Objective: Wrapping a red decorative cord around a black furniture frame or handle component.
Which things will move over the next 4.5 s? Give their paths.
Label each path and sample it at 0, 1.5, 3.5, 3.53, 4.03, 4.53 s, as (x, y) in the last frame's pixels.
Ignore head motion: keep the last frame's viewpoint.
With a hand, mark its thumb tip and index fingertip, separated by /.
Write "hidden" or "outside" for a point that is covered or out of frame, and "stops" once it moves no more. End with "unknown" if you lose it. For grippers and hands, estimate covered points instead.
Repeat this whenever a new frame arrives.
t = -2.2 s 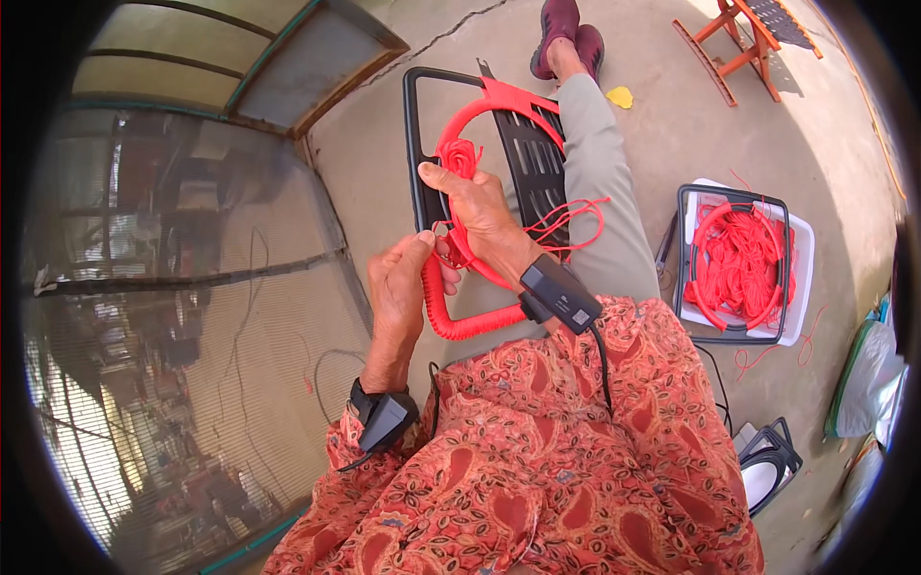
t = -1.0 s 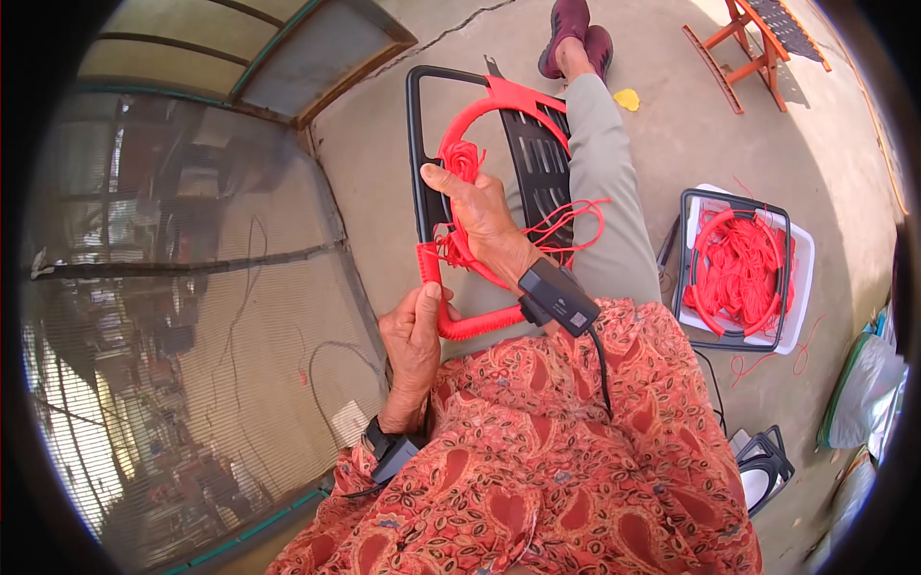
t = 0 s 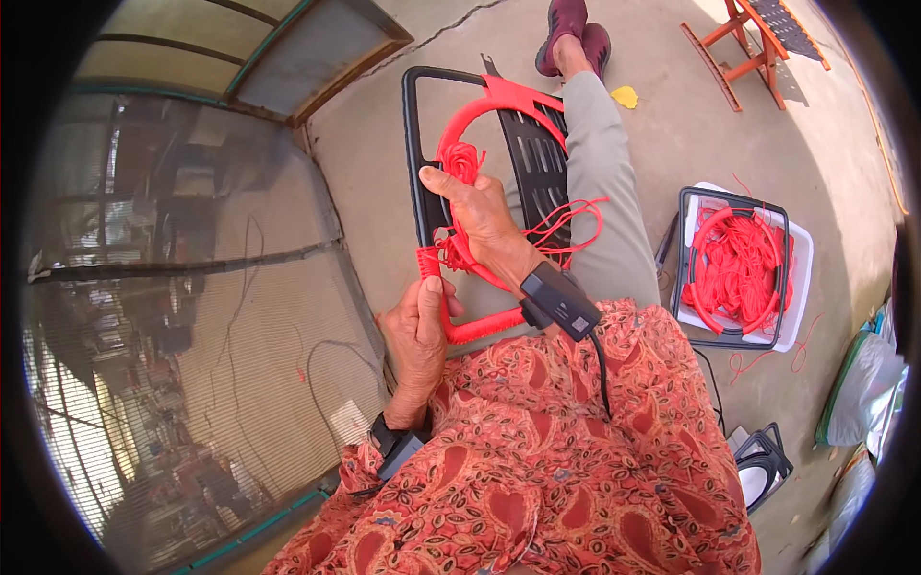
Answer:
black frame with red cord wrapping and slotted panel: (430, 206) (434, 205) (451, 190) (462, 189) (514, 193) (517, 192)
bundle of red cord: (462, 171) (464, 169) (500, 157) (510, 155) (637, 269) (665, 272)
left hand: (429, 276)/(449, 291) (428, 229)/(451, 247) (435, 231)/(479, 233) (444, 230)/(488, 231) (564, 226)/(582, 234) (586, 235)/(621, 250)
right hand: (428, 171)/(433, 180) (432, 170)/(439, 189) (462, 148)/(463, 173) (476, 151)/(479, 174) (593, 260)/(597, 248) (641, 282)/(644, 284)

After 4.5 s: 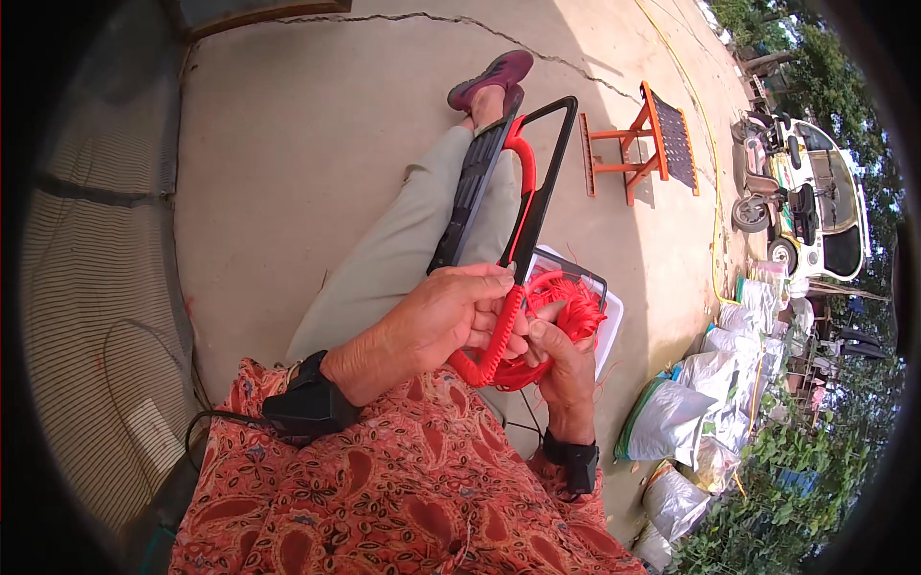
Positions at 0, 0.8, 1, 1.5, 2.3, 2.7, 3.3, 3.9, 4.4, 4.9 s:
black frame with red cord wrapping and slotted panel: (521, 234) (504, 222) (504, 222) (504, 222) (529, 240) (531, 243) (518, 226) (510, 221) (490, 206) (485, 216)
bundle of red cord: (558, 316) (574, 290) (529, 223) (496, 197) (467, 250) (585, 269) (566, 322) (588, 329) (537, 382) (497, 297)
left hand: (504, 275)/(523, 292) (450, 229)/(453, 227) (524, 216)/(522, 183) (433, 240)/(436, 230) (468, 289)/(470, 297) (478, 290)/(487, 297) (473, 283)/(487, 273) (482, 283)/(494, 266) (489, 284)/(486, 244) (439, 222)/(450, 237)
right hand: (538, 320)/(536, 322) (555, 265)/(571, 227) (535, 225)/(554, 137) (490, 274)/(497, 259) (507, 309)/(509, 303) (642, 274)/(634, 266) (585, 318)/(581, 283) (586, 349)/(583, 346) (505, 418)/(514, 394) (484, 292)/(503, 268)

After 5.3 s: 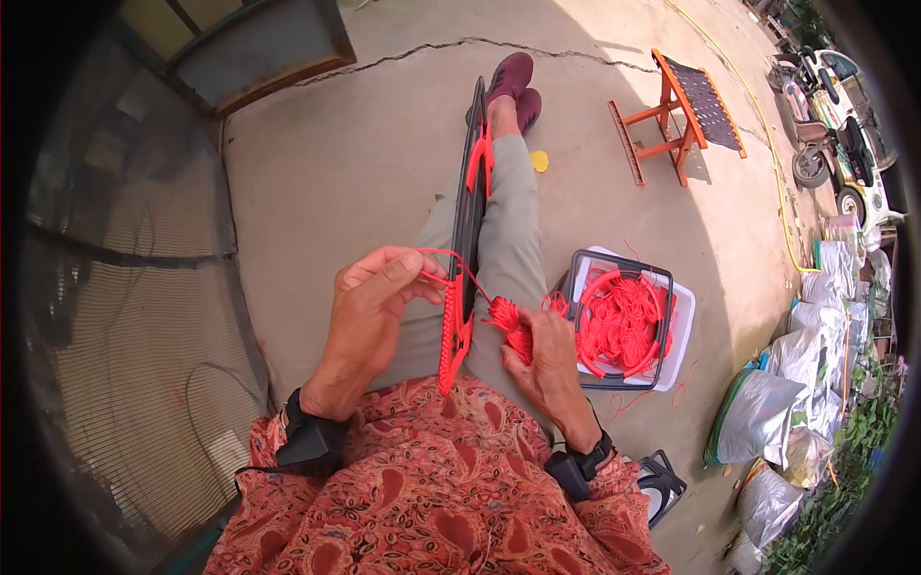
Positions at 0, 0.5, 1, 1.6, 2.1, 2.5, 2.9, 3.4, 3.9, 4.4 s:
black frame with red cord wrapping and slotted panel: (465, 241) (465, 241) (465, 241) (465, 241) (465, 241) (462, 234) (473, 217) (473, 217) (492, 237) (459, 225)
bundle of red cord: (515, 325) (573, 322) (451, 330) (442, 318) (444, 320) (433, 303) (444, 298) (499, 229) (676, 346) (513, 315)
left hand: (410, 257)/(431, 265) (406, 229)/(417, 243) (388, 281)/(395, 291) (386, 294)/(389, 300) (405, 302)/(409, 306) (379, 277)/(382, 283) (396, 260)/(409, 272) (370, 231)/(390, 249) (452, 295)/(465, 279) (434, 295)/(444, 276)
right hand: (513, 347)/(521, 305) (582, 340)/(599, 288) (455, 340)/(459, 314) (440, 335)/(447, 305) (437, 332)/(444, 299) (468, 307)/(464, 284) (432, 291)/(445, 263) (561, 230)/(549, 192) (714, 318)/(708, 314) (489, 320)/(480, 300)

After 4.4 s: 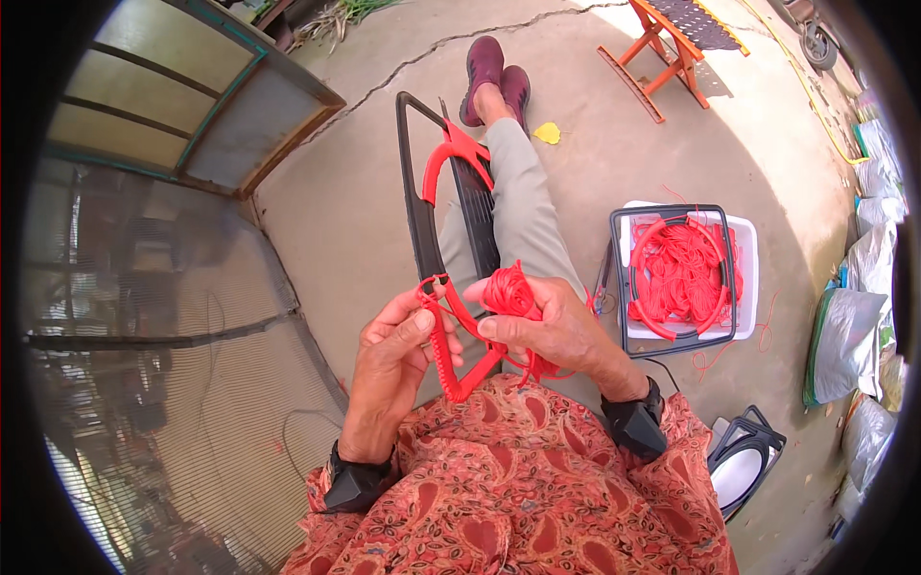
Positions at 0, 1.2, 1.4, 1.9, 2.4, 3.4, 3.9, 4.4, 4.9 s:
black frame with red cord wrapping and slotted panel: (426, 239) (405, 246) (409, 244) (404, 242) (397, 240) (398, 252) (399, 251) (485, 242) (595, 228)
bundle of red cord: (518, 309) (535, 306) (533, 294) (528, 281) (442, 276) (453, 280) (468, 295) (584, 294) (654, 297)
left hand: (428, 310)/(442, 288) (379, 299)/(416, 298) (382, 300)/(425, 294) (389, 303)/(424, 292) (399, 287)/(424, 297) (378, 302)/(417, 306) (379, 304)/(412, 307) (481, 293)/(513, 287) (582, 300)/(607, 296)
right hand: (490, 320)/(484, 302) (507, 306)/(510, 308) (513, 278)/(507, 287) (501, 260)/(500, 267) (409, 259)/(412, 268) (426, 277)/(430, 285) (440, 308)/(443, 311) (544, 293)/(549, 294) (627, 283)/(626, 282)

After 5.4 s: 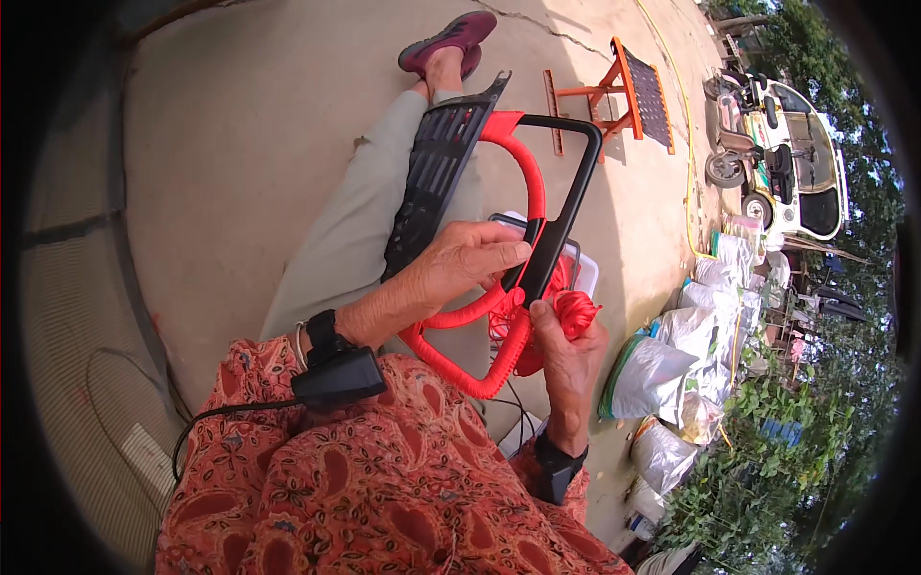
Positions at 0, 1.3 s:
black frame with red cord wrapping and slotted panel: (541, 254) (549, 276)
left hand: (515, 236)/(516, 243) (571, 246)/(566, 251)

